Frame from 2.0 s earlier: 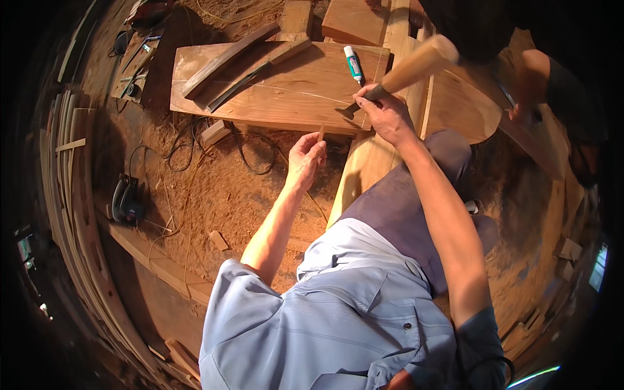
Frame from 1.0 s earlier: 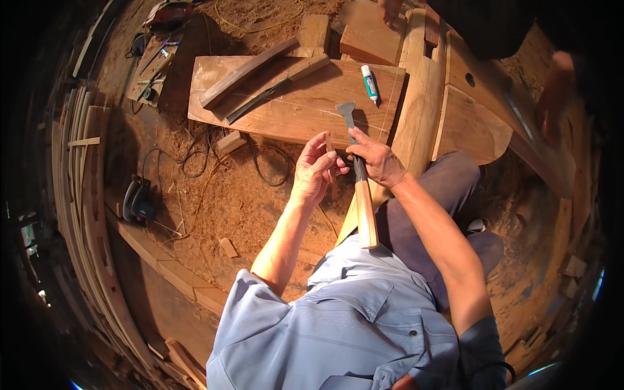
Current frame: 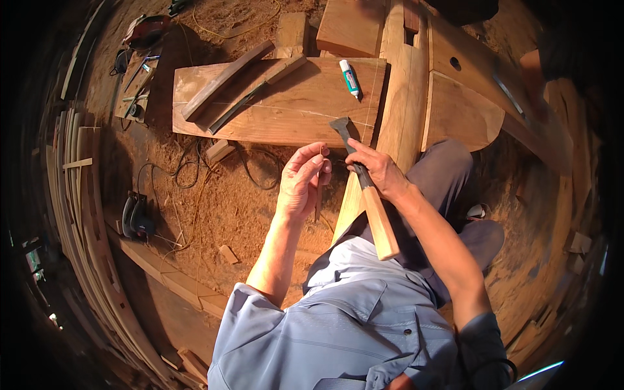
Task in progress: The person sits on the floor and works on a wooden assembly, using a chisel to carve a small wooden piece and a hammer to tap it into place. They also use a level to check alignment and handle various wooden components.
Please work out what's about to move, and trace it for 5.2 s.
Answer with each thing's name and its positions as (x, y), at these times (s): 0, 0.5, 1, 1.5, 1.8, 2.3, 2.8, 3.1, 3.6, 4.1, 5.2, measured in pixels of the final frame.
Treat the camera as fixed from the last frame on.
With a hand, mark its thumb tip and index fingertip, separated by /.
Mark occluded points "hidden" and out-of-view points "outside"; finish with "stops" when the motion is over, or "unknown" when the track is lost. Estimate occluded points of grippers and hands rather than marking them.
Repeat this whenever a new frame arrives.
wide-bladed chisel with wooden handle: (364, 179) (364, 188) (417, 183) (456, 209) (473, 223) (493, 234) (491, 243) (500, 236) (490, 247) (482, 256) (491, 235)
thin flat wooden stick: (320, 185) (330, 187) (353, 136) (384, 111) (403, 111) (440, 108) (458, 110) (452, 114) (456, 117) hidden (437, 138)
left hand: (315, 156)/(319, 146) (323, 155)/(324, 147) (351, 139)/(351, 126) (387, 115)/(385, 103) (404, 117)/(401, 106) (439, 116)/(438, 106) (458, 118)/(453, 108) (463, 118)/(458, 108) (459, 119)/(457, 107) (451, 131)/(446, 117) (441, 141)/(437, 134)
right hand: (354, 169)/(350, 160) (349, 143)/(351, 136) (425, 113)/(414, 94) (475, 145)/(449, 137) (483, 150)/(466, 140) (507, 117)/(476, 105) (504, 134)/(478, 103) (515, 121)/(486, 93) (495, 134)/(474, 98) (476, 148)/(458, 114) (508, 144)/(500, 117)

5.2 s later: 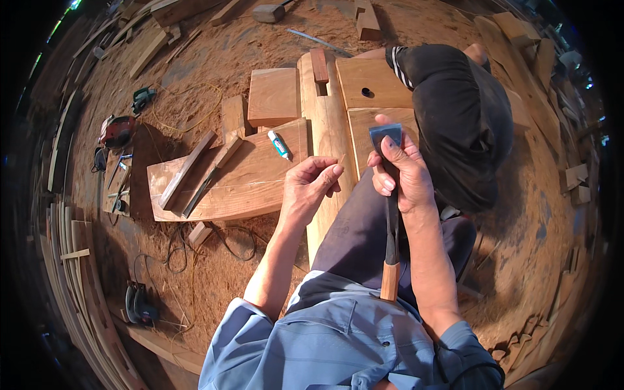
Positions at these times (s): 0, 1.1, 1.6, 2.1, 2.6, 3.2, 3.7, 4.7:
wide-bladed chisel with wooden handle: (392, 219) (373, 219) (327, 193) (218, 199) (210, 191) (214, 188) stops
thin flat wooden stick: (336, 166) (331, 152) (289, 179) (260, 198) (240, 211) (336, 200) (355, 162) (343, 176)
left hand: (339, 167)/(337, 163) (333, 153)/(338, 153) (345, 217)/(333, 212) (223, 187)/(224, 198) (217, 182)/(229, 189) (294, 192)/(308, 191) (330, 234)/(307, 229) (335, 266)/(311, 259)
right hand: (389, 139)/(377, 121) (350, 144)/(340, 147) (306, 111)/(297, 116) (359, 170)/(351, 166) (354, 177)/(348, 172) (343, 200)/(339, 192) (366, 156)/(359, 157) (343, 178)/(340, 174)

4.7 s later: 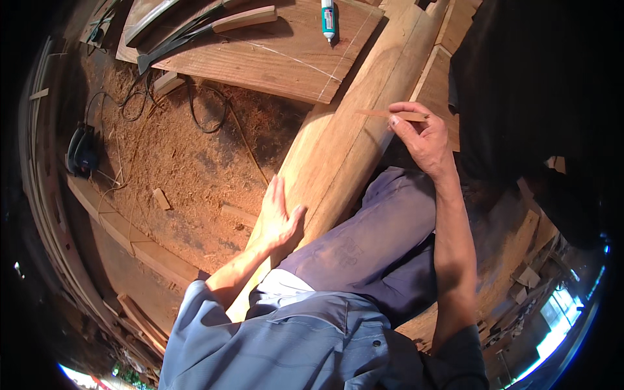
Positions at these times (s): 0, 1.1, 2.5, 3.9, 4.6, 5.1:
thin flat wooden stick: (392, 115) (337, 103) (325, 98) (373, 114) (330, 96) (326, 96)
left hand: (303, 204)/(279, 176) (290, 205)/(269, 188) (299, 211)/(277, 194) (283, 208)/(266, 190) (303, 214)/(277, 196) (308, 220)/(281, 199)
right hand: (392, 118)/(389, 110) (344, 102)/(339, 95) (323, 96)/(320, 89) (376, 122)/(369, 108) (336, 98)/(333, 90) (328, 95)/(327, 88)

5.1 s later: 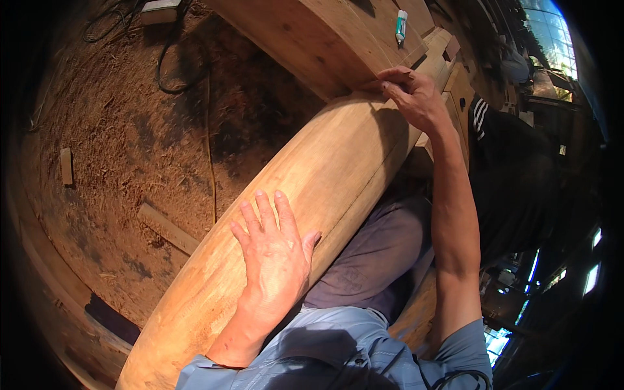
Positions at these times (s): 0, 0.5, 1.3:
right hand: (386, 84)/(381, 79) (381, 86)/(376, 80) (398, 91)/(393, 85)

